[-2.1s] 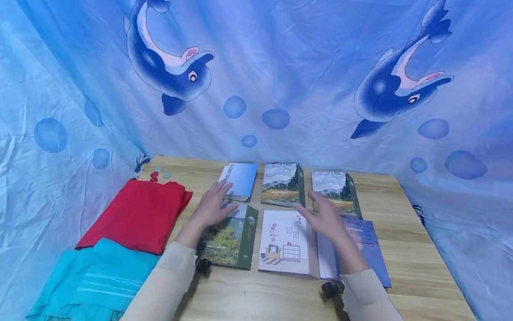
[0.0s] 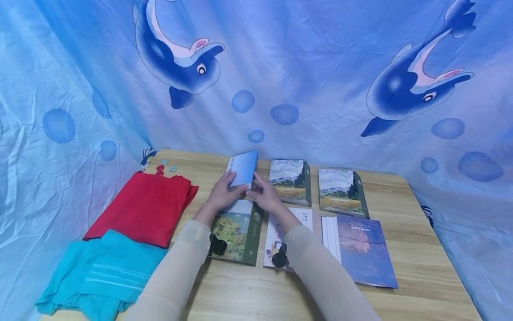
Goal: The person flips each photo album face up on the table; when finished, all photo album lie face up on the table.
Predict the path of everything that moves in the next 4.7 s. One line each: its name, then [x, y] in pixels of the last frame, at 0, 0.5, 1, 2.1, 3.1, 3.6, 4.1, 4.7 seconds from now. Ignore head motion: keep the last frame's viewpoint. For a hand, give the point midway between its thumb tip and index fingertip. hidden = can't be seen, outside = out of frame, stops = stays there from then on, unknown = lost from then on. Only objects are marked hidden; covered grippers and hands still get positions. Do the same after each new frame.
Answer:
blue Polaroid photo album: [242, 172] [244, 171] [252, 168] [252, 168] [241, 174] stops
right hand: [245, 181] [246, 180] [250, 180] [248, 179] [244, 187] [246, 186] [244, 186] [265, 178]

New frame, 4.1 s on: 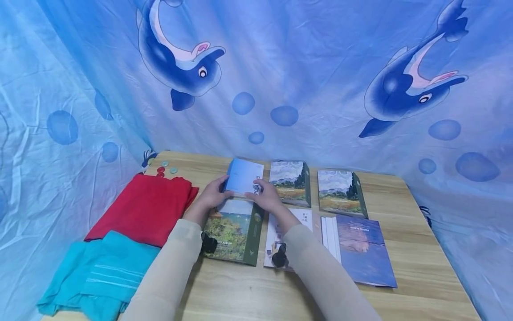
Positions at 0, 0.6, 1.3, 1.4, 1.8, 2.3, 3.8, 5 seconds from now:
wheat field painting photo album: [289, 183] [289, 183] [289, 183] [289, 183] [291, 183] [290, 183] [292, 180] [305, 175]
left hand: [226, 183] [235, 178] [261, 186] [264, 186] [276, 187] [284, 189] [285, 190] [295, 186]
right hand: [244, 187] [265, 179] [298, 176] [302, 176] [309, 182] [308, 190] [304, 188] [310, 175]

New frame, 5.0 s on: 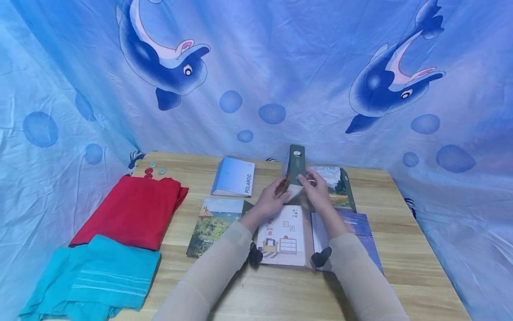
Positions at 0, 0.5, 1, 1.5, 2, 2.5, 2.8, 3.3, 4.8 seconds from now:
wheat field painting photo album: [294, 172] [288, 171] [277, 172] [276, 173] [282, 179] stops
left hand: [284, 183] [280, 177] [269, 175] [261, 180] [263, 186] [260, 186] [263, 183] [278, 182] [319, 193]
right hand: [299, 172] [289, 172] [279, 187] [284, 190] [292, 189] [292, 188] [295, 187] [313, 183] [348, 188]

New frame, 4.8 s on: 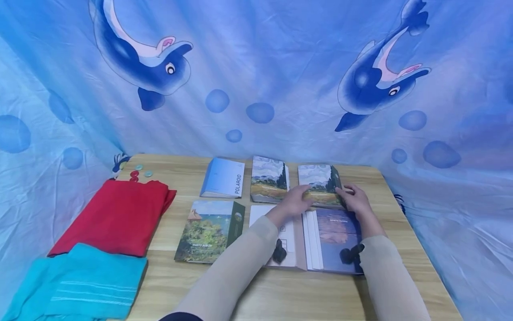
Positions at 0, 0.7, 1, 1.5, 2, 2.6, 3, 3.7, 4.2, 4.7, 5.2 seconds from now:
wheat field painting photo album: [320, 185] [319, 183] [323, 180] [322, 174] [317, 173] [312, 175] [324, 181] [323, 185] stops
left hand: [309, 193] [309, 195] [312, 195] [314, 187] [310, 182] [300, 181] [311, 189] [308, 182] [287, 187] [266, 201] [239, 217]
right hand: [339, 187] [333, 186] [331, 182] [327, 173] [318, 174] [316, 187] [326, 190] [328, 183] [308, 182] [286, 194] [270, 208]

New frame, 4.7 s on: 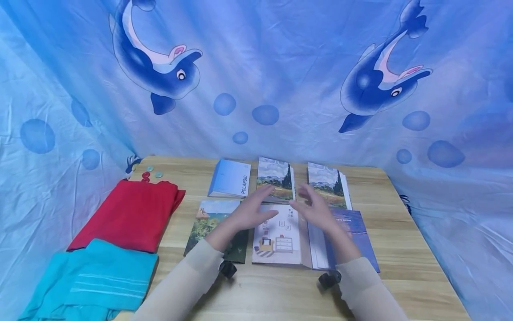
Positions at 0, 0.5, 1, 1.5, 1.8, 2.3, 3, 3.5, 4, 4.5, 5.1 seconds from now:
green garden painting photo album: [219, 230] [219, 230] [219, 230] [219, 230] [221, 232] [223, 229] [237, 223] [237, 221] [222, 222] stops
left hand: [271, 199] [245, 215] [223, 234] [223, 247] [223, 246] [218, 242] [231, 238] [226, 236] [217, 235] [202, 236] [202, 235]
right hand: [290, 193] [275, 206] [257, 221] [246, 231] [245, 233] [239, 233] [244, 216] [237, 216] [225, 229] [222, 238] [227, 235]

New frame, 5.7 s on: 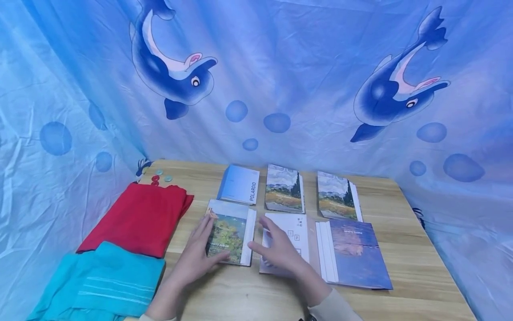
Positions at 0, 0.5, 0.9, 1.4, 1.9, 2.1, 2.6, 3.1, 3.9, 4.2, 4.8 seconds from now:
pale pink photo album with furniture drawing: [289, 244] [289, 244] [289, 244] [289, 244] [289, 244] [289, 244] [290, 245] [290, 244] [301, 239] [306, 236] [298, 232]
left hand: [217, 236] [249, 239] [263, 244] [272, 245] [284, 254] [287, 256] [290, 262] [284, 260] [292, 256] [297, 253] [292, 245]
right hand: [249, 231] [279, 225] [297, 227] [304, 237] [304, 242] [304, 243] [303, 242] [305, 238] [318, 227] [317, 225] [302, 227]

